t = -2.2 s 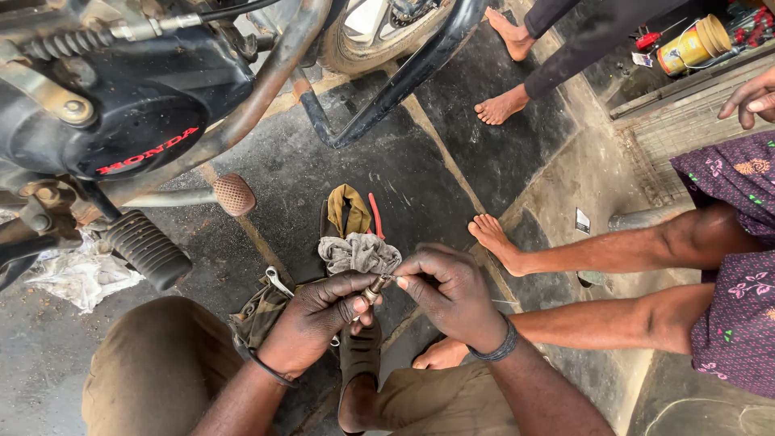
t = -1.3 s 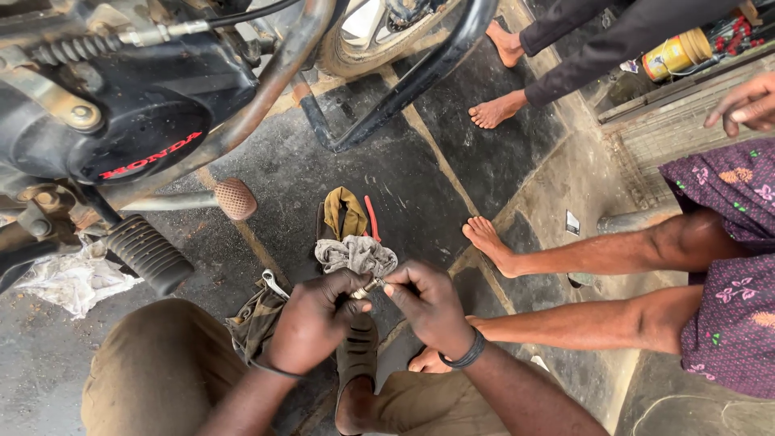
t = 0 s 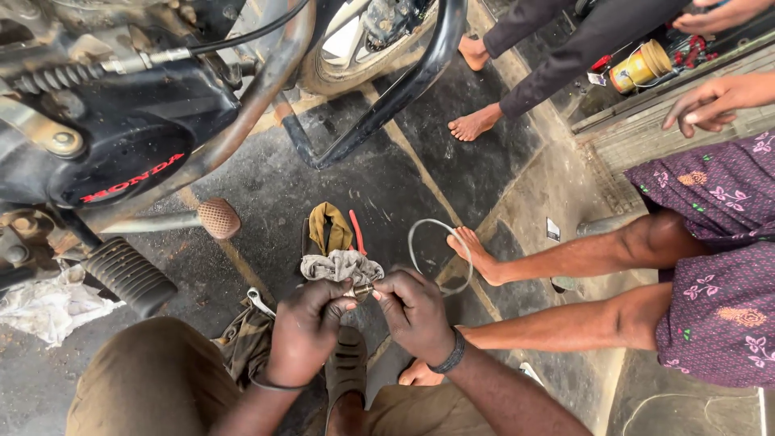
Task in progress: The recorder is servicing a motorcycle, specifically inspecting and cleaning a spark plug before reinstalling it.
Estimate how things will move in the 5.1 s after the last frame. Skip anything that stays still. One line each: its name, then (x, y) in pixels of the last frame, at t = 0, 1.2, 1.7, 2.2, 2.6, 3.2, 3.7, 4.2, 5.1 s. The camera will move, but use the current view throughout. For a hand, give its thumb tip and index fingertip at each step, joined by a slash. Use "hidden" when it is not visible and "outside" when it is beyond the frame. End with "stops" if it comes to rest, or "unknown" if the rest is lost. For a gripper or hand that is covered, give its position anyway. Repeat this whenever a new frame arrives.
spark plug: (360, 291) hidden hidden hidden hidden (341, 265) (337, 276) (328, 289) (325, 287)
looped steel cable wire: (438, 257) hidden hidden hidden hidden hidden (367, 320) (353, 323) hidden
right hand: (377, 289)/(379, 287) (357, 281)/(360, 278) unknown

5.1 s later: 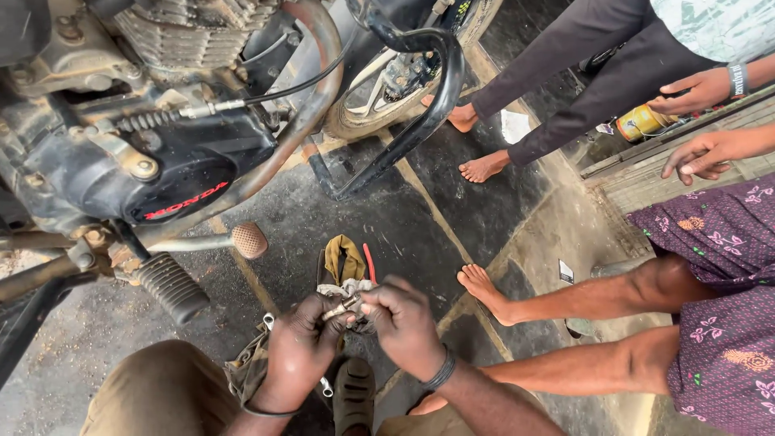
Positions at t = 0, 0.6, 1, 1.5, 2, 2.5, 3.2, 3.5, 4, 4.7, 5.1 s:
spark plug: (340, 309) (349, 318) (343, 312) (339, 330) (352, 336) (356, 336) (353, 322) (359, 327) (349, 326) (354, 334) (358, 326)
looped steel cable wire: hidden hidden hidden (393, 314) (448, 304) (441, 277) (449, 312) (469, 321) (475, 332) (466, 334) (378, 357)
left hand: (352, 316)/(338, 307) (348, 321)/(343, 323) (345, 319)/(332, 308) (332, 319)/(350, 324) (339, 334)/(354, 332) (341, 330)/(358, 339) (359, 329)/(348, 324) (347, 322)/(350, 336) (355, 332)/(355, 322) (361, 336)/(347, 325) (351, 339)/(350, 326)
right hand: (370, 303)/(364, 298) (383, 307)/(369, 297) (365, 314)/(365, 294) (381, 309)/(375, 303) (377, 322)/(376, 316) (385, 322)/(381, 313) (382, 320)/(383, 318) (383, 317)/(382, 310) (388, 314)/(389, 309) (382, 316)/(383, 309) (375, 317)/(376, 317)

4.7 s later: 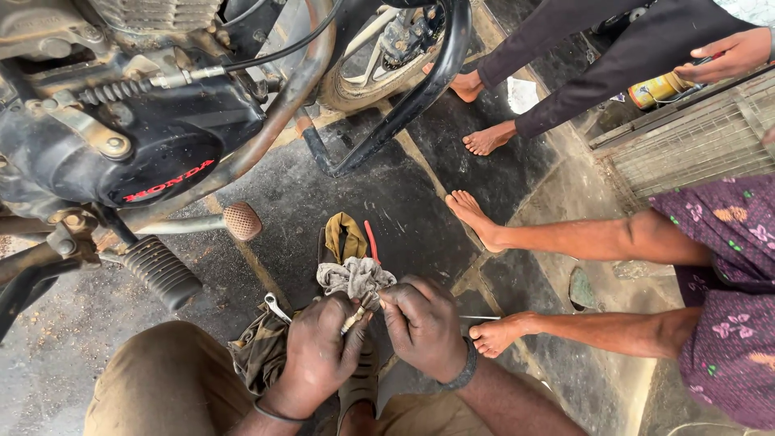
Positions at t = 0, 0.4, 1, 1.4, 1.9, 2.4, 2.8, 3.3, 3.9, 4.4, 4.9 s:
spark plug: (357, 316) (362, 307) (350, 299) (345, 300) (350, 309) (362, 317) (369, 315) (361, 311) (350, 319) stops
looped steel cable wire: (475, 317) (383, 339) (438, 280) (409, 314) (375, 353) (438, 238) (391, 326) (438, 291) hidden hidden hidden
left hand: (366, 318)/(350, 307) (355, 320)/(353, 308) (358, 309)/(343, 306) (357, 308)/(342, 304) (356, 312)/(346, 307) (350, 304)/(368, 314) (362, 321)/(368, 316) (345, 310)/(354, 317) (337, 309)/(341, 322) stops
right hand: (386, 299)/(387, 292) (379, 298)/(380, 298) (375, 289)/(378, 284) (372, 284)/(374, 282) (373, 289)/(374, 290) (375, 302)/(381, 299) (389, 278)/(389, 279) (385, 295)/(384, 292) (377, 299)/(381, 303) stops

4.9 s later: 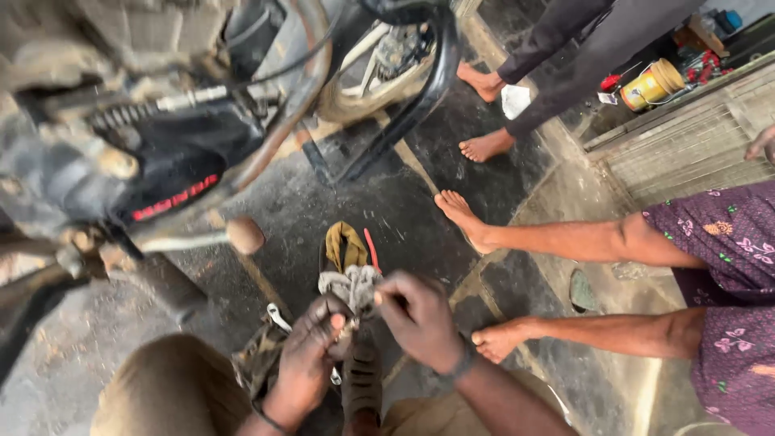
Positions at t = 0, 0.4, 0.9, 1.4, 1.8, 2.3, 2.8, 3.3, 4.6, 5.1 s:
spark plug: (351, 325) (354, 310) (357, 312) (367, 314) (360, 310) (348, 298) (361, 303) (369, 314) (371, 320) (365, 325)
looped steel cable wire: hidden hidden hidden hidden hidden hidden (477, 327) (479, 310) (461, 253) (472, 295)
left hand: (335, 313)/(341, 324) (339, 314)/(346, 310) (341, 310)/(354, 312) (356, 323)/(354, 324) (365, 317)/(356, 309) (348, 303)/(346, 298) (349, 315)/(355, 310) (358, 318)/(357, 322) (361, 328)/(374, 317) (351, 314)/(378, 323)
right hand: (377, 303)/(380, 305) (375, 305)/(378, 302) (380, 305)/(381, 303) (383, 312)/(384, 308) (385, 307)/(388, 305) (382, 301)/(372, 290) (389, 300)/(386, 293) (390, 304)/(390, 299) (413, 293)/(409, 286) (401, 309)/(398, 302)

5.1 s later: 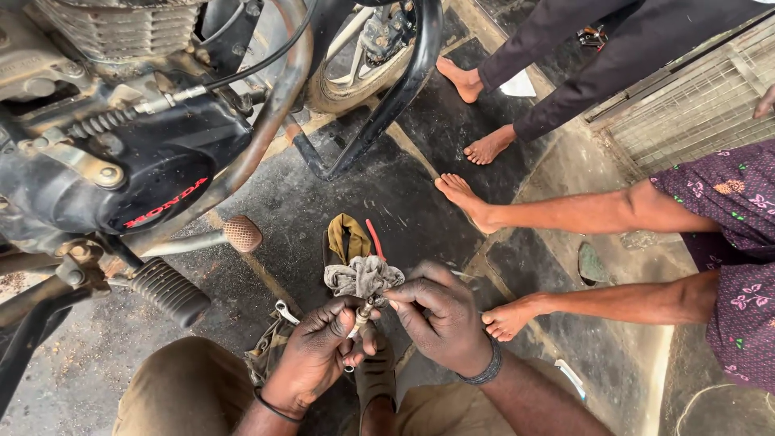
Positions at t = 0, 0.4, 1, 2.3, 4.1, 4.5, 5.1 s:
spark plug: (361, 319) (358, 324) (364, 313) (360, 311) (345, 312) (266, 338) (119, 386)
looped steel cable wire: (464, 281) (480, 310) (475, 307) hidden hidden hidden hidden
black kick-start lever: (22, 349) (22, 349) (22, 349) (22, 349) (22, 349) (22, 349) outside
left hand: (345, 309)/(374, 315) (342, 309)/(373, 319) (362, 323)/(360, 319) (364, 320)/(354, 311) (354, 318)/(352, 309) (138, 396)/(112, 378) (109, 396)/(85, 390)
right hand: (393, 301)/(389, 294) (388, 303)/(386, 297) (386, 306)/(385, 301) (384, 298)/(377, 296) (383, 304)/(385, 296) (469, 278)/(460, 266) (444, 210)/(434, 188)

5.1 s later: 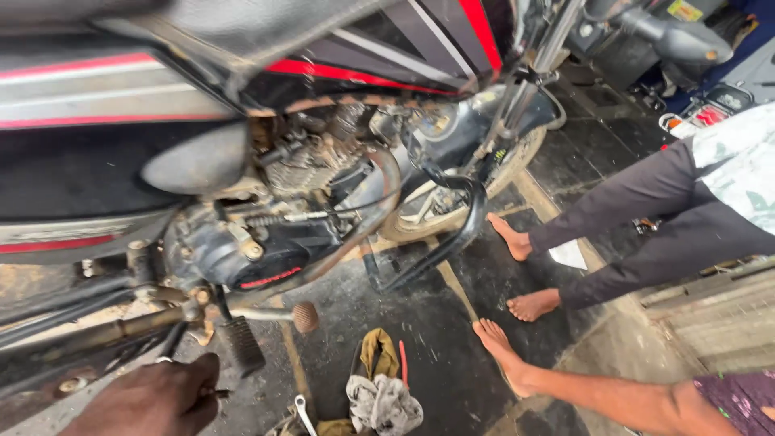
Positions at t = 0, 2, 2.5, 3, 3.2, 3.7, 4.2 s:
spark plug: (218, 395) (294, 190) (378, 231) (374, 308) (372, 339) (357, 333) (341, 325)
looped steel cable wire: hidden hidden hidden (389, 408) (388, 401) (376, 393) (365, 406)
black kick-start lever: (171, 348) (237, 276) (269, 279) stops
left hand: (212, 399)/(198, 391) (299, 194)/(282, 191) (369, 235)/(363, 218) (402, 270)/(396, 256) (375, 350)/(375, 350) (316, 362)/(314, 341) (326, 334)/(344, 332)

